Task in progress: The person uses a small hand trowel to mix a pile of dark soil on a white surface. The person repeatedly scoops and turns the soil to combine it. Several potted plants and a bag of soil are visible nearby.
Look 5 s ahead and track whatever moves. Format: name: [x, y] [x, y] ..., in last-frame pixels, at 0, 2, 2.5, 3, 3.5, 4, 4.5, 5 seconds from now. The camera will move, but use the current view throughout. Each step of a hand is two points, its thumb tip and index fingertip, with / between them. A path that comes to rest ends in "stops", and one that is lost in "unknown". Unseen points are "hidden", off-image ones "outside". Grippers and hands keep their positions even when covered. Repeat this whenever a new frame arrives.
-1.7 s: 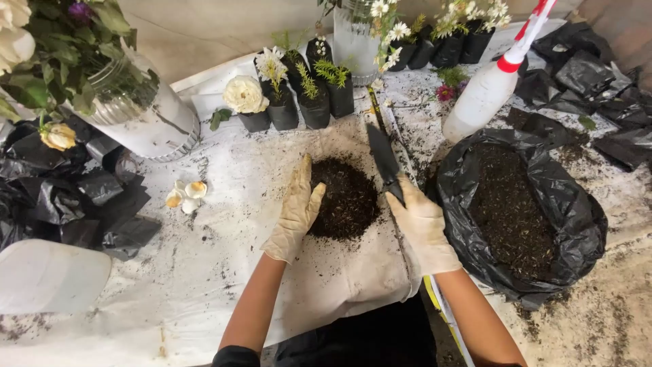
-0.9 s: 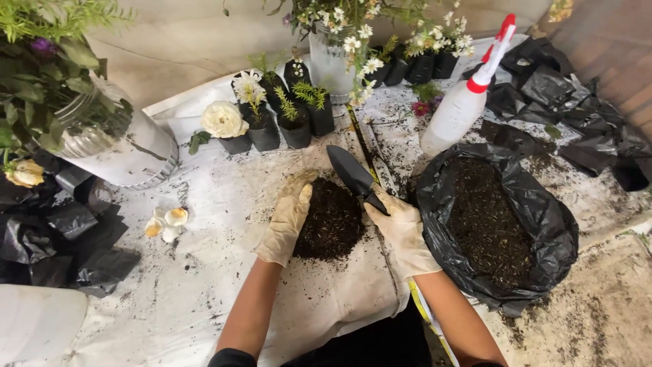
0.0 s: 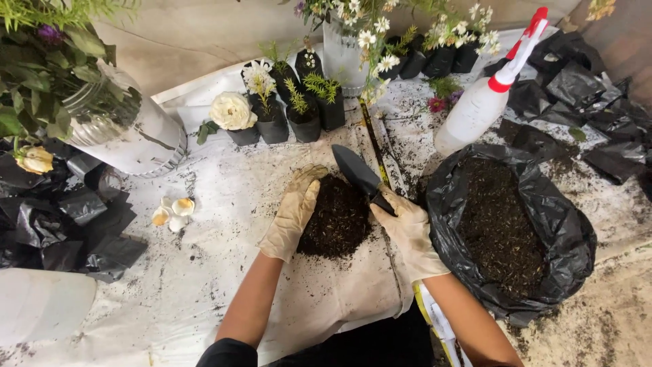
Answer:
black hand trowel: [361, 174] [358, 174] [357, 173] [366, 169] [346, 182] [345, 184] [343, 192] [339, 190]
left hand: [316, 186]/[320, 176] [299, 185]/[306, 173] [319, 182]/[325, 171] [303, 172]/[315, 169] [269, 185]/[284, 167] [269, 187]/[281, 168] [267, 190]/[279, 169] [269, 192]/[287, 166]
right hand: [370, 208]/[376, 191] [389, 201]/[385, 181] [388, 216]/[380, 187] [390, 203]/[391, 193] [369, 214]/[375, 198] [370, 213]/[373, 200] [365, 216]/[367, 203] [375, 221]/[370, 219]

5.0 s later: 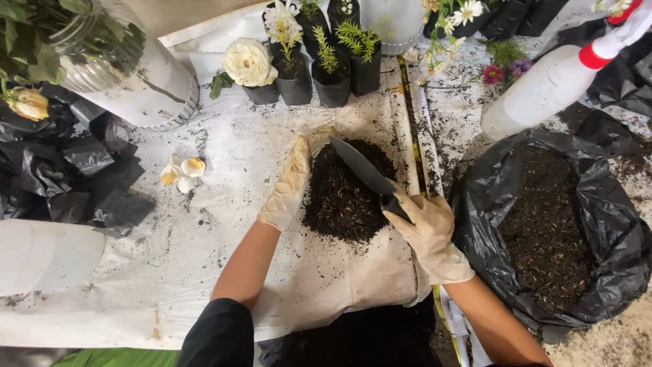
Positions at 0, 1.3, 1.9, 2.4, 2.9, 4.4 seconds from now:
black hand trowel: [367, 171] [353, 187] [346, 186] [346, 193] [348, 204] [384, 160]
left hand: [286, 161]/[308, 133] [284, 134]/[318, 122] [272, 132]/[305, 123] [276, 133]/[300, 124] [268, 140]/[295, 124] [306, 125]/[327, 114]
right hand: [403, 211]/[398, 208] [393, 212]/[387, 202] [374, 214]/[370, 200] [386, 217]/[376, 203] [378, 230]/[378, 211] [415, 203]/[414, 185]

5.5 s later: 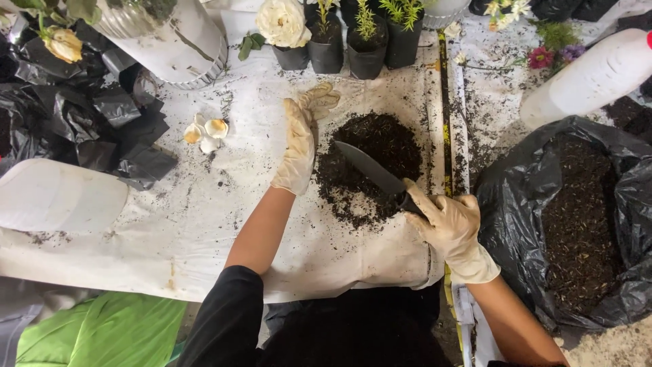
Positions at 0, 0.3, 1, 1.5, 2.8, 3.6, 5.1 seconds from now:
black hand trowel: [374, 171] [375, 170] [374, 169] [371, 171] [391, 153] [382, 165] [375, 162]
left hand: [281, 104]/[323, 83] [284, 102]/[323, 83] [289, 101]/[327, 87] [284, 106]/[319, 91] [305, 129]/[316, 107] [301, 127]/[314, 106] [296, 115]/[315, 99]
right hand: [407, 215]/[410, 188] [410, 213]/[413, 186] [404, 210]/[411, 180] [401, 213]/[408, 183] [425, 202]/[434, 206] [434, 200]/[424, 203] [413, 204]/[411, 198]

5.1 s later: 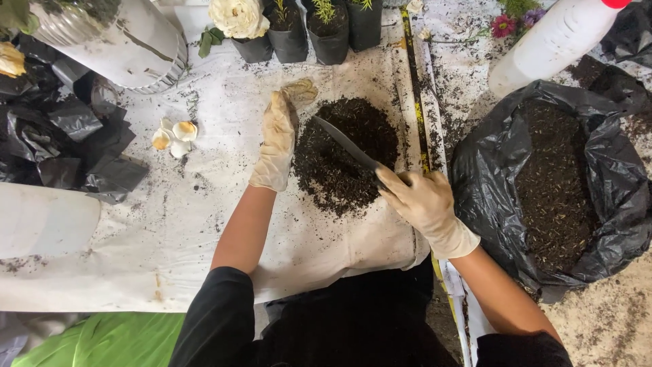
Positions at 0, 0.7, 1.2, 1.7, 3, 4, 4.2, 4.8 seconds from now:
black hand trowel: [349, 147] [371, 130] [383, 118] [390, 110] [380, 118] [391, 114] [380, 116] [360, 130]
left hand: [268, 109]/[285, 90] [267, 105]/[286, 88] [268, 102]/[287, 87] [268, 102]/[288, 88] [272, 104]/[287, 91] [291, 96]/[302, 102] [291, 96]/[296, 106] [297, 83]/[294, 88]
right hand: [392, 184]/[390, 179] [395, 179]/[397, 159] [400, 171]/[401, 151] [408, 164]/[415, 149] [402, 161]/[414, 160] [418, 157]/[416, 144] [415, 161]/[414, 145] [407, 165]/[407, 151]

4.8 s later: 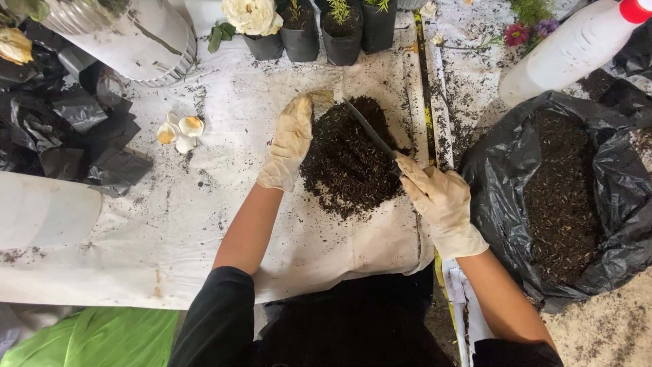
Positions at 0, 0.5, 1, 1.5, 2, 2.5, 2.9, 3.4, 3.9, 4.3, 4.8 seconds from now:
black hand trowel: [373, 134] [370, 139] [364, 143] [359, 152] [356, 165] [356, 168] [355, 155] [354, 158] [352, 169] [355, 158] [344, 211]
left hand: [308, 83]/[306, 88] [319, 88]/[310, 90] [328, 94]/[314, 92] [338, 100]/[320, 95] [322, 117]/[302, 110] [317, 105]/[299, 107] [301, 102]/[288, 110] [285, 100]/[273, 96] [298, 101]/[310, 98] [306, 101]/[313, 98] [304, 99]/[310, 94]
right hand: [420, 172]/[420, 158] [416, 178]/[417, 166] [408, 183]/[411, 171] [402, 190]/[409, 177] [399, 198]/[408, 186] [396, 191]/[408, 188] [395, 189]/[409, 190] [394, 190]/[406, 189] [392, 195]/[410, 194] [396, 192]/[414, 193] [386, 227]/[399, 211]

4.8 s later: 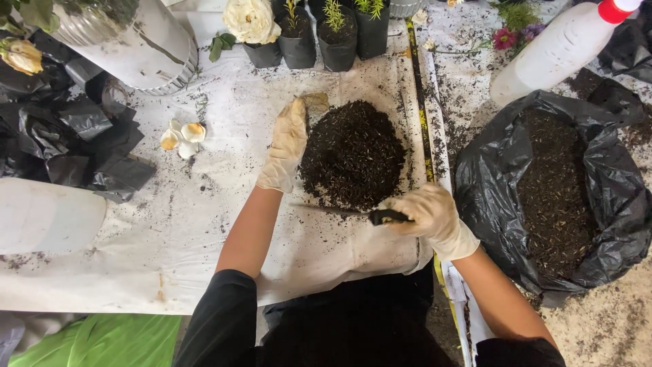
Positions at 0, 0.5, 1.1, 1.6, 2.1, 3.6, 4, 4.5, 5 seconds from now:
black hand trowel: [341, 211] [344, 179] [347, 170] [350, 164] [361, 144] [426, 141] [421, 219] [399, 200] [369, 172]
left hand: [301, 104]/[306, 100] [301, 104]/[304, 98] [300, 104]/[300, 96] [300, 105]/[298, 96] [302, 103]/[296, 94] [309, 111]/[298, 100] [314, 116]/[302, 104] stops
right hand: [382, 226]/[395, 210] [384, 202]/[406, 199] [389, 197]/[408, 195] [391, 198]/[405, 185] [397, 190]/[407, 171] [428, 202]/[428, 194] [408, 268]/[403, 268] [381, 237]/[373, 239] [365, 201]/[356, 201]

